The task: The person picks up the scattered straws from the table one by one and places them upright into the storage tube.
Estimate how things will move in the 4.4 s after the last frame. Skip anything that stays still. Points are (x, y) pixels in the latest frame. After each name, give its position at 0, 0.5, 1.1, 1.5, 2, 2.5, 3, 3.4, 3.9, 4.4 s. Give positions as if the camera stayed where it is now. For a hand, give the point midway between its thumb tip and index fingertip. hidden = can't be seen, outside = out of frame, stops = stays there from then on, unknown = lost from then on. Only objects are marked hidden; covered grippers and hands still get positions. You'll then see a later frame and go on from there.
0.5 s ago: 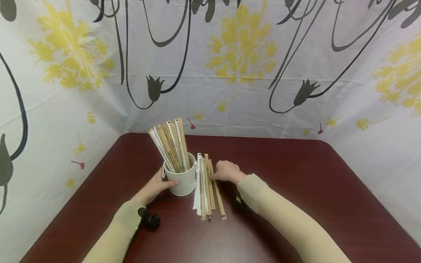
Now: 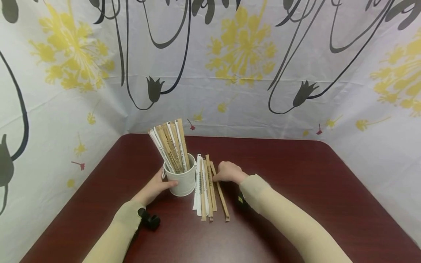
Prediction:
brown paper-wrapped straw: (220, 191) (227, 179) (229, 156) (222, 141) (202, 116) (186, 150) stops
right hand: (222, 178) (230, 167) (236, 148) (225, 135) (206, 116) (190, 151) (195, 148) (211, 160) (216, 176) (215, 176)

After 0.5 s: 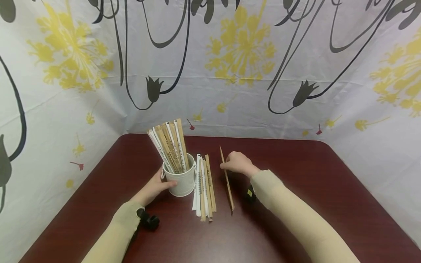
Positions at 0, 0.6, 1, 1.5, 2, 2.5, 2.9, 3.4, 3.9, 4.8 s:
brown paper-wrapped straw: (227, 180) (229, 157) (221, 141) (201, 116) (185, 150) stops
brown paper-wrapped straw: (210, 183) (210, 183) (210, 183) (210, 183) (210, 183) (210, 183) (210, 183) (210, 183) (210, 183) (225, 179)
right hand: (230, 168) (235, 148) (225, 135) (205, 116) (189, 151) (195, 148) (211, 160) (216, 176) (215, 176) (229, 172)

